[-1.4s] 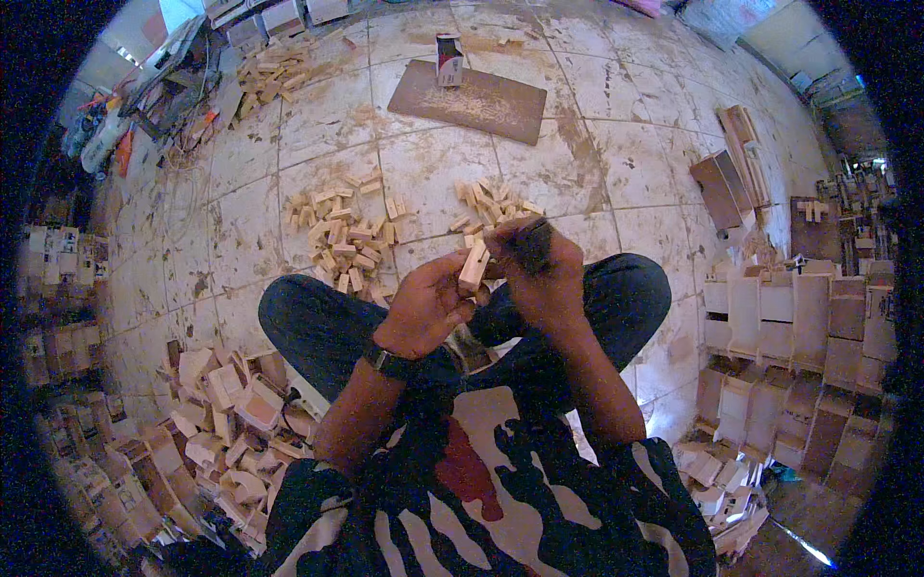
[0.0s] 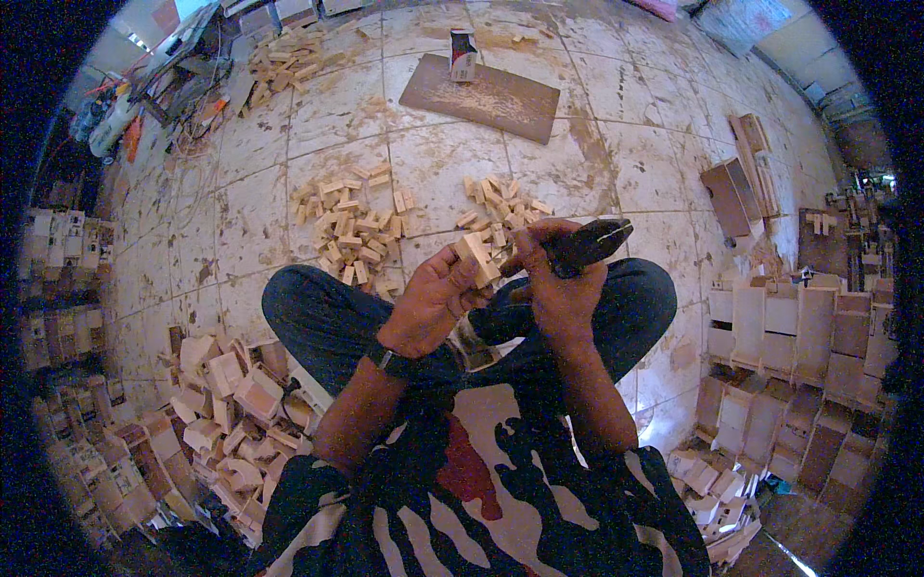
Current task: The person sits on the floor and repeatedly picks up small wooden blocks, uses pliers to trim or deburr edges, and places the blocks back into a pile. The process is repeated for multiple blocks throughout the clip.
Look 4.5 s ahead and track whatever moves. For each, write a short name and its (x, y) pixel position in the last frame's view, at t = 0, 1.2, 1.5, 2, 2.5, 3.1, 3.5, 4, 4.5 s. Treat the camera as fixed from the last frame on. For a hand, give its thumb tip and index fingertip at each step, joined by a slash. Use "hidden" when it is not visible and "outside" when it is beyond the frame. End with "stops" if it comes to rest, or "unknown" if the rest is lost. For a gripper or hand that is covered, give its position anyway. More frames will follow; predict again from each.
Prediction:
pliers with brown handles: (577, 250) (492, 291) (489, 287) (490, 284) (483, 275) (484, 275) (474, 287) (456, 284) (467, 277)
small wooden block: (478, 260) (436, 250) (430, 253) (432, 249) (435, 251) (433, 249) (402, 241) (402, 241) (415, 243)
left hand: (489, 276)/(486, 247) (430, 239)/(435, 236) (436, 246)/(430, 237) (427, 238)/(430, 230) (426, 237)/(429, 232) (422, 232)/(428, 229) (411, 240)/(390, 230) (410, 237)/(388, 230) (427, 240)/(413, 225)
right hand: (517, 241)/(528, 235) (481, 332)/(478, 309) (487, 323)/(489, 293) (488, 319)/(489, 279) (490, 307)/(494, 265) (488, 307)/(494, 267) (465, 331)/(468, 315) (446, 331)/(456, 296) (459, 321)/(469, 293)

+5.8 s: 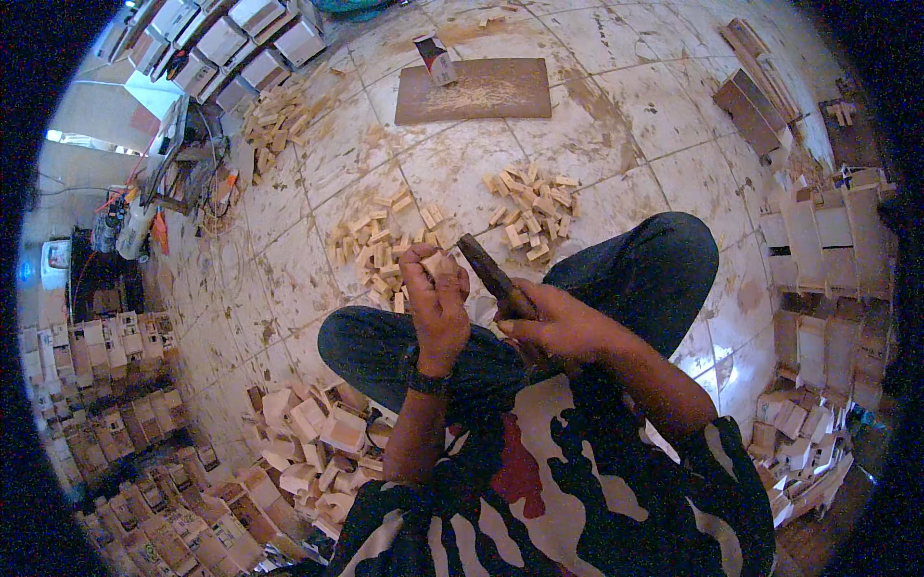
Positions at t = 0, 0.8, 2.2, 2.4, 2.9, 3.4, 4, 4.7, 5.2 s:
pliers with brown handles: (498, 284) (506, 284) (497, 281) (495, 277) (524, 259) (571, 205) (528, 251) (516, 263) (518, 254)
small wooden block: (435, 265) (449, 269) (455, 274) (447, 277) (435, 258) (465, 255) (474, 240) (467, 241) (461, 242)
left hand: (446, 260)/(437, 247) (460, 266)/(446, 251) (461, 270)/(459, 265) (456, 271)/(451, 262) (447, 255)/(438, 239) (460, 239)/(466, 229) (482, 237)/(475, 221) (473, 256)/(482, 234) (472, 242)/(465, 220)
right hand: (504, 330)/(502, 311) (519, 338)/(506, 297) (519, 332)/(509, 292) (522, 317)/(514, 285) (531, 309)/(526, 263) (563, 255)/(561, 221) (535, 297)/(533, 263) (536, 308)/(530, 270) (559, 280)/(543, 252)

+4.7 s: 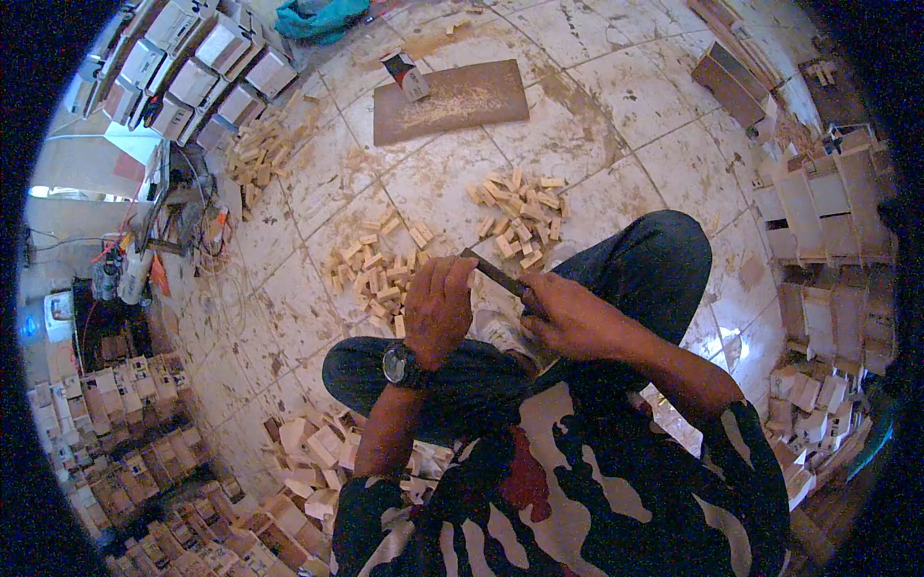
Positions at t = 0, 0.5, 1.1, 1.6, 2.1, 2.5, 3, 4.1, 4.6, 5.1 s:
pliers with brown handles: (505, 280) (507, 270) (592, 172) (624, 154) (621, 160) (618, 159) (615, 157) (614, 162) (613, 163) (547, 215)
flat wooden block pieces: (420, 234) (420, 234) (420, 234) (420, 234) (426, 233) (430, 233) (427, 238) (441, 247) (441, 247) hidden
left hand: (461, 278)/(466, 257) (457, 267)/(447, 245) (460, 244)/(470, 231) (459, 271)/(447, 258) (429, 244)/(413, 238) (444, 246)/(425, 239) (427, 231)/(427, 226) (427, 266)/(415, 261) (422, 269)/(412, 263) (401, 224)/(411, 202)
right hand: (530, 323)/(520, 285) (551, 291)/(532, 265) (574, 215)/(577, 201) (600, 185)/(600, 165) (600, 186)/(603, 166) (597, 186)/(601, 169) (596, 183)/(597, 167) (595, 190)/(596, 169) (594, 192)/(597, 175) (543, 258)/(546, 236)

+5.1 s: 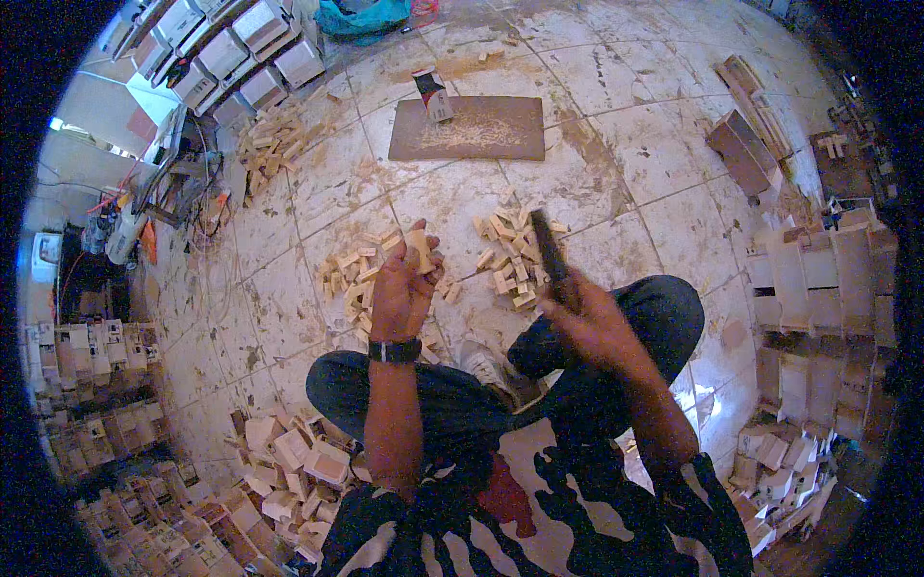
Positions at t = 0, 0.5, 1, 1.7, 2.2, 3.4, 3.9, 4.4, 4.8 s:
pliers with brown handles: (554, 263) (502, 322) (500, 322) (487, 314) (486, 331) (490, 324) (486, 321) (615, 226) (629, 228)
small wooden block: (419, 251) (424, 285) (429, 286) (427, 305) (420, 312) (427, 309) (423, 311) (440, 317) (487, 247)
left hand: (411, 247)/(423, 226) (427, 286)/(421, 260) (441, 291)/(430, 265) (446, 304)/(429, 289) (442, 307)/(423, 292) (449, 308)/(433, 292) (451, 314)/(441, 302) (439, 295)/(438, 300) (490, 262)/(487, 255)
right hand: (544, 304)/(550, 282) (499, 362)/(506, 322) (497, 364)/(504, 325) (514, 331)/(510, 305) (493, 375)/(488, 350) (509, 362)/(502, 325) (511, 353)/(507, 323) (591, 269)/(589, 245) (607, 256)/(606, 232)

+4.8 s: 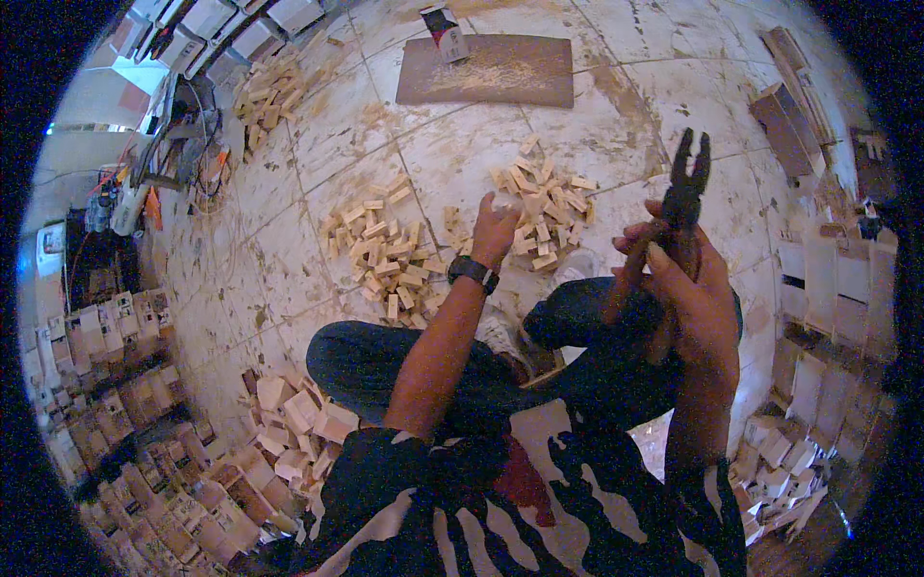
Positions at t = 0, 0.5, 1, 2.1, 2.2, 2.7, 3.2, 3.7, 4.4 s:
pliers with brown handles: (677, 216) (670, 213) (605, 228) (507, 300) (507, 293) (512, 274) (512, 274) (502, 298) (511, 293)
small wooden block: hidden hidden (451, 167) (430, 237) (430, 230) (427, 273) (430, 271) stops
left hand: (508, 219)/(505, 210) (401, 235)/(397, 238) (437, 179)/(450, 175) (433, 259)/(422, 228) (432, 258)/(421, 227) (453, 266)/(434, 256) (446, 260)/(428, 246) (452, 271)/(431, 259) (458, 274)/(439, 259)
right hand: (648, 250)/(647, 214) (639, 249)/(644, 217) (585, 272)/(594, 246) (490, 346)/(504, 309) (490, 344)/(504, 306) (523, 311)/(533, 283) (511, 320)/(515, 284) (505, 351)/(502, 313) (521, 348)/(516, 292)

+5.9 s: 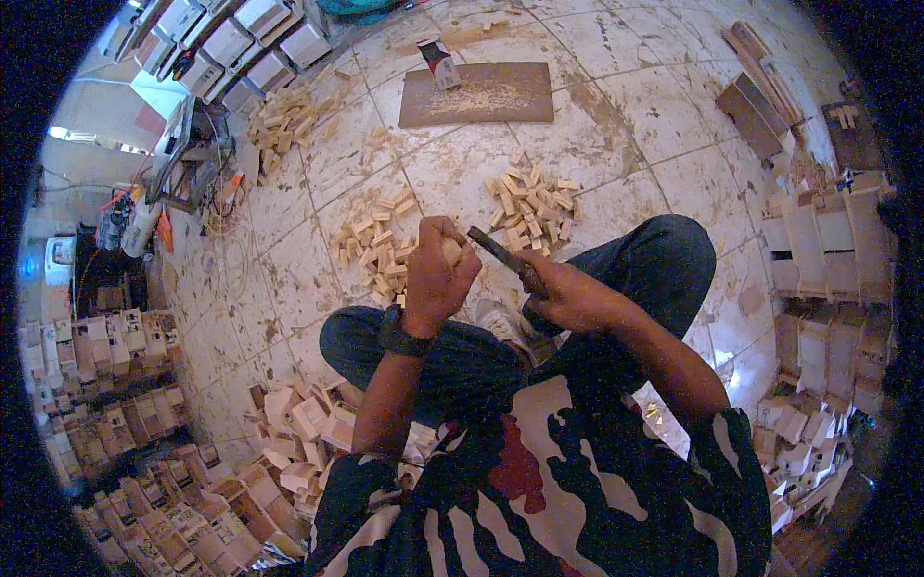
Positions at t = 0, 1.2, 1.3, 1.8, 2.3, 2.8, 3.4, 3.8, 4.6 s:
pliers with brown handles: (510, 260) (621, 161) (627, 167) (623, 170) (618, 169) (610, 171) (509, 245) (507, 243) (511, 236)
small wooden block: (450, 251) (482, 232) (500, 209) hidden hidden hidden hidden hidden hidden
small wooden block: hidden hidden hidden hidden (418, 200) (388, 213) (443, 218) (460, 230) (446, 220)
left hand: (468, 249)/(450, 232) (496, 247)/(494, 233) (508, 226)/(500, 209) (423, 246)/(410, 244) (416, 206)/(416, 202) (390, 209)/(391, 219) (426, 212)/(455, 209) (462, 244)/(463, 229) (470, 214)/(464, 213)
right hand: (532, 303)/(514, 262) (601, 195)/(597, 170) (605, 194)/(603, 170) (601, 194)/(605, 176) (597, 194)/(597, 178) (591, 198)/(592, 185) (512, 282)/(518, 246) (518, 277)/(521, 239) (518, 270)/(527, 246)

